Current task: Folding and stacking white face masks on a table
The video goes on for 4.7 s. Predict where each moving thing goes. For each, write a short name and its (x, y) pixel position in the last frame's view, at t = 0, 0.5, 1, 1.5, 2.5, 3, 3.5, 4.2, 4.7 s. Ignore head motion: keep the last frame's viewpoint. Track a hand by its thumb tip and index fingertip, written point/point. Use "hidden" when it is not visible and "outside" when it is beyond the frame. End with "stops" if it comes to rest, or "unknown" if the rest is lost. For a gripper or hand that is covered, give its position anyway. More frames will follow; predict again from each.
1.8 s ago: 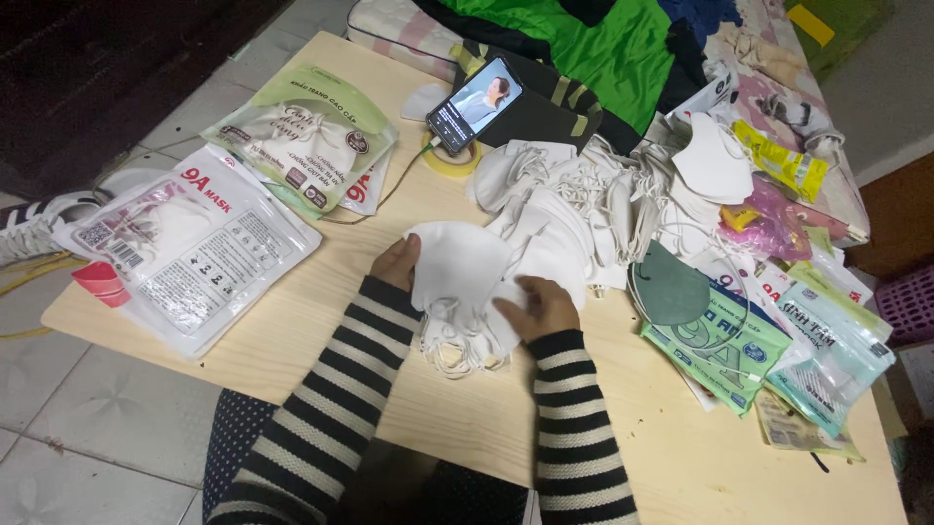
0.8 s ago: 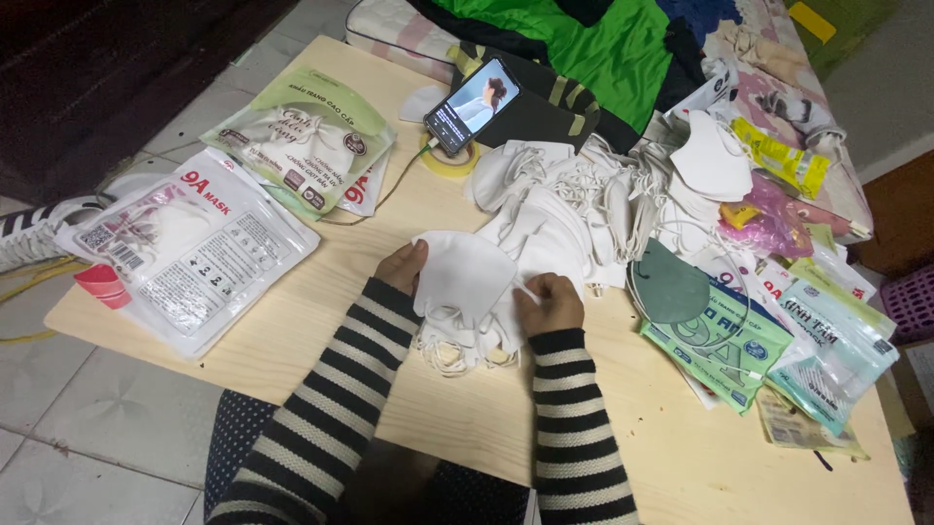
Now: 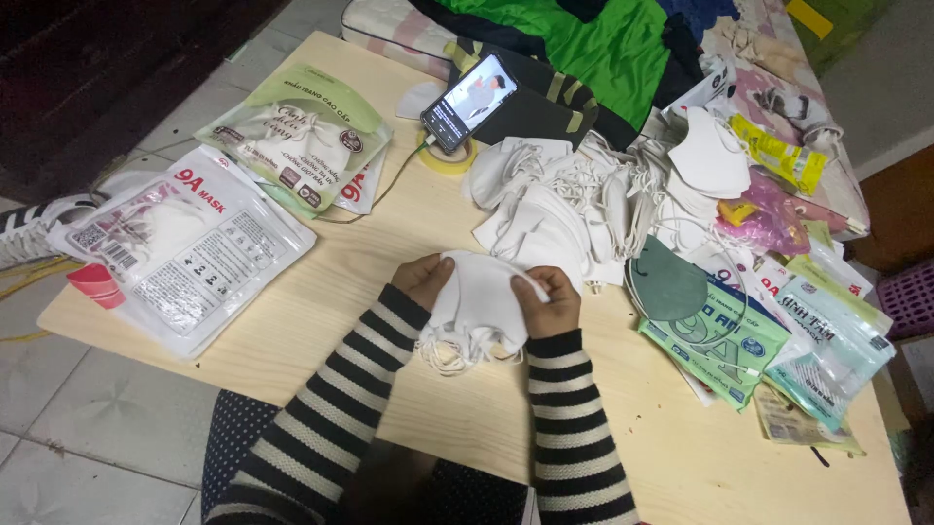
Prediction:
stack of white face masks: (474, 300) (472, 291) (470, 286) (475, 293) (450, 261) (447, 260) (474, 286) stops
white face mask: hidden (551, 249) (547, 256) (580, 263) (506, 300) (504, 288) (497, 280) hidden hidden
left hand: (444, 259)/(454, 264) (439, 250)/(450, 255) (432, 244)/(445, 242) (428, 253)/(436, 256) (403, 227)/(415, 237) (394, 234)/(409, 236) (433, 252)/(441, 259) (439, 247)/(443, 244) (444, 252)/(447, 247)
right hand: (517, 276)/(530, 274) (532, 269)/(534, 272) (520, 296)/(530, 285) (613, 270)/(619, 277) (527, 279)/(544, 269) (532, 279)/(544, 278) (537, 271)/(548, 270) (540, 290)/(570, 274) (543, 289)/(567, 275)

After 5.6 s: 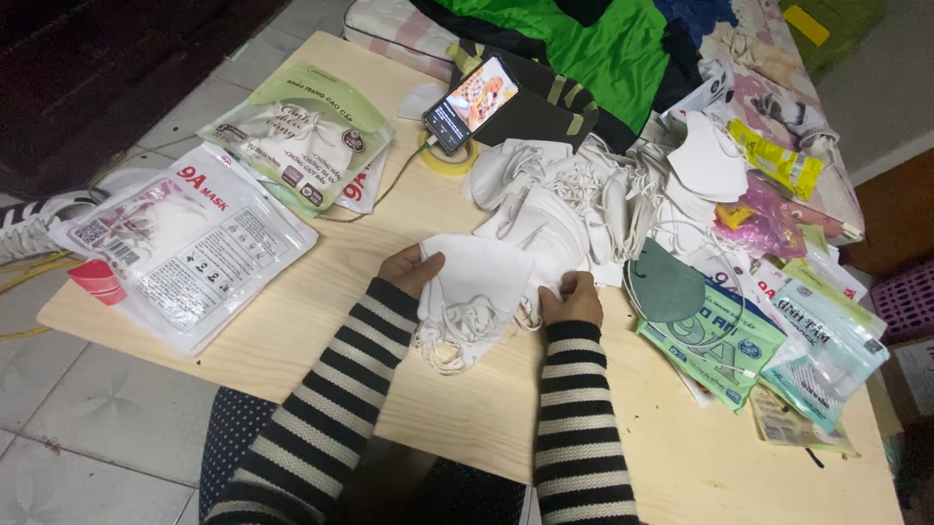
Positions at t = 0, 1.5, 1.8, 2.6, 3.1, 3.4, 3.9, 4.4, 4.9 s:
stack of white face masks: (471, 286) (475, 295) (474, 301) (439, 249) (448, 257) (452, 261) (465, 293) (470, 300) (443, 253)
white face mask: (555, 260) (488, 292) (481, 294) hidden hidden hidden hidden hidden hidden
white face mask: hidden hidden hidden (453, 330) (454, 335) (456, 334) (510, 301) (478, 296) hidden
left hand: (443, 253)/(445, 247) (451, 259)/(458, 256) (459, 264)/(464, 264) (402, 233)/(410, 220) (412, 232)/(419, 223) (420, 234)/(422, 233) (456, 262)/(459, 261) (466, 266)/(463, 267) (398, 236)/(411, 223)
right hand: (544, 290)/(565, 281) (530, 283)/(536, 275) (510, 285)/(517, 278) (442, 328)/(475, 289) (452, 312)/(464, 291) (477, 295)/(486, 288) (521, 289)/(534, 279) (516, 275)/(517, 271) (472, 318)/(494, 287)

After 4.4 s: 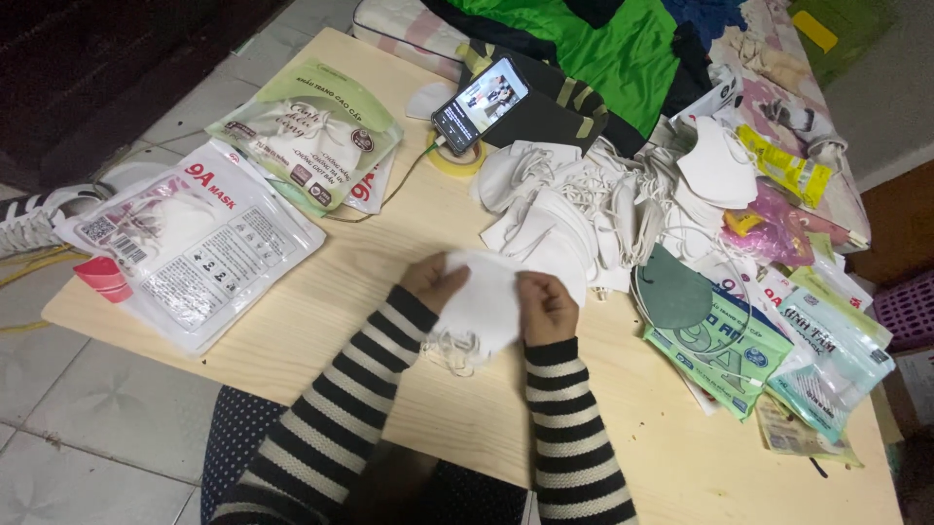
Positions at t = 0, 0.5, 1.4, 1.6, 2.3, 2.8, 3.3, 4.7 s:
stack of white face masks: (476, 303) (448, 255) (458, 265) (464, 271) (469, 284) (477, 302) (472, 282) (478, 310)
white face mask: (558, 260) (558, 260) (549, 271) (552, 274) (583, 271) (487, 296) hidden hidden
white face mask: hidden hidden hidden hidden hidden (558, 260) (558, 271) (488, 304)
left hand: (472, 269)/(469, 270) (404, 236)/(417, 223) (415, 237)/(424, 229) (424, 239)/(430, 232) (441, 245)/(446, 252) (466, 263)/(468, 265) (444, 246)/(447, 249) (485, 284)/(482, 274)
right hand: (523, 278)/(523, 274) (476, 321)/(499, 289) (563, 283)/(578, 275) (564, 282)/(578, 282) (637, 287)/(641, 283) (530, 281)/(529, 278) (555, 288)/(590, 263) (509, 288)/(517, 282)

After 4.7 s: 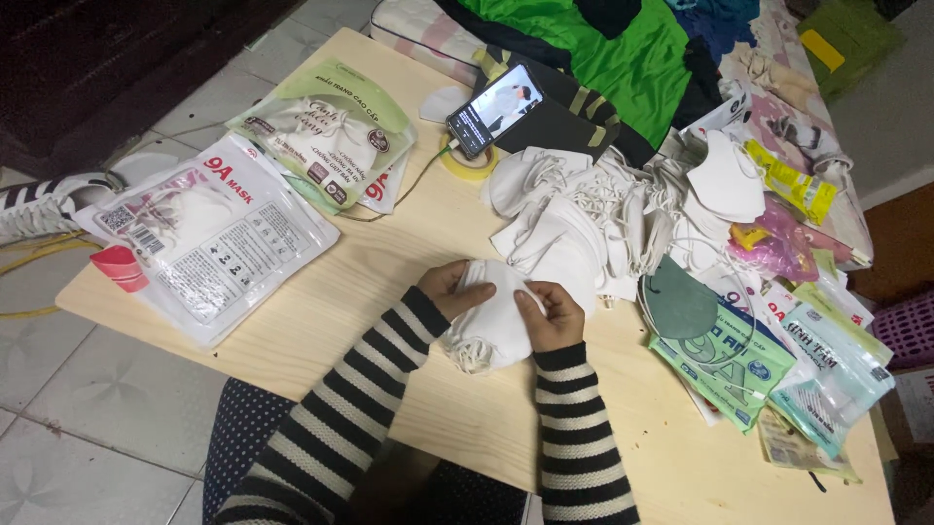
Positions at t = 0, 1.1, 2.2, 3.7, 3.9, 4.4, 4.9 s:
stack of white face masks: (486, 314) (449, 255) (458, 264) (480, 306) (472, 288) (479, 308) (487, 292)
white face mask: (496, 308) (457, 348) (556, 286) (489, 300) hidden hidden hidden
left hand: (494, 287)/(491, 278) (405, 233)/(416, 226) (424, 236)/(422, 231) (473, 271)/(471, 264) (446, 254)/(430, 230) (446, 254)/(451, 237) (452, 250)/(474, 243)
right hand: (517, 293)/(526, 286) (464, 333)/(482, 293) (585, 285)/(602, 277) (507, 292)/(522, 279) (529, 302)/(524, 271) (494, 325)/(495, 291) (487, 302)/(519, 261)

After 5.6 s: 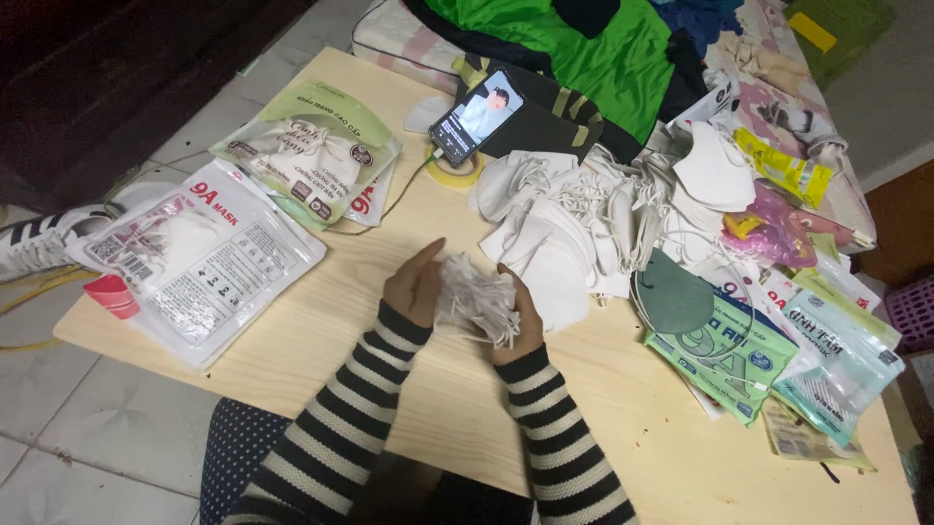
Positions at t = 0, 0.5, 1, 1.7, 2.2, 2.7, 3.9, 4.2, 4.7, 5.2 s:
stack of white face masks: (476, 299) (481, 294) (477, 301) (473, 309) (465, 311) (478, 316) (439, 320) (445, 321) stops
left hand: (426, 267)/(437, 239) (447, 286)/(448, 245) (452, 273)/(454, 244) (454, 273)/(453, 242) (452, 268)/(454, 272) (466, 301)/(465, 272) (418, 240)/(460, 275) (424, 241)/(452, 275) (419, 243)/(448, 273) (428, 244)/(455, 274)
right hand: (457, 326)/(503, 256) (518, 281)/(510, 266) (463, 319)/(478, 290) (459, 313)/(470, 300) (476, 307)/(484, 274) (516, 296)/(512, 272) (454, 330)/(458, 295) (480, 314)/(496, 276) (465, 324)/(470, 300) (454, 329)/(458, 307)

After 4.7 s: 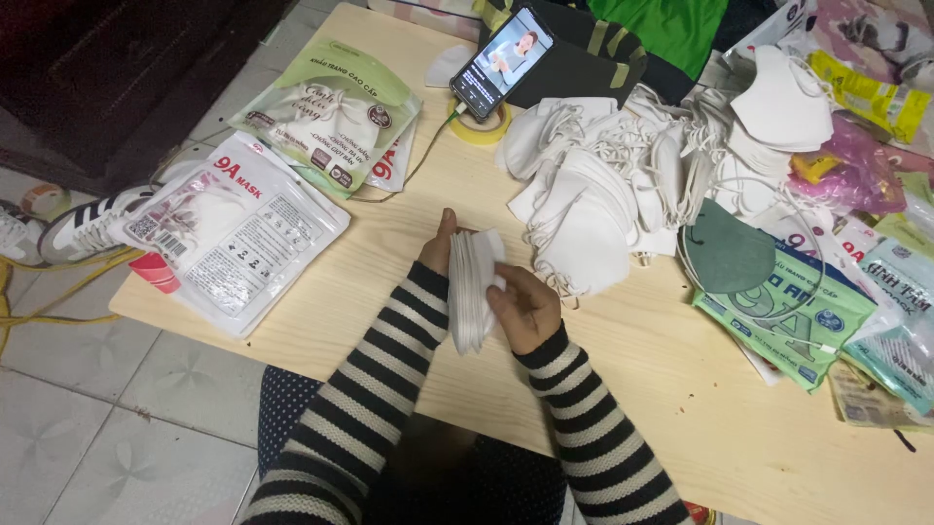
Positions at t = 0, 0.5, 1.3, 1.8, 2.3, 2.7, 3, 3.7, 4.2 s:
right hand: (491, 290)/(495, 264) (479, 295)/(483, 272) (495, 292)/(492, 272) (493, 291)/(484, 271) (488, 289)/(495, 253) (490, 295)/(479, 284) (482, 299)/(480, 280) (482, 298)/(482, 269) (496, 287)/(483, 265)

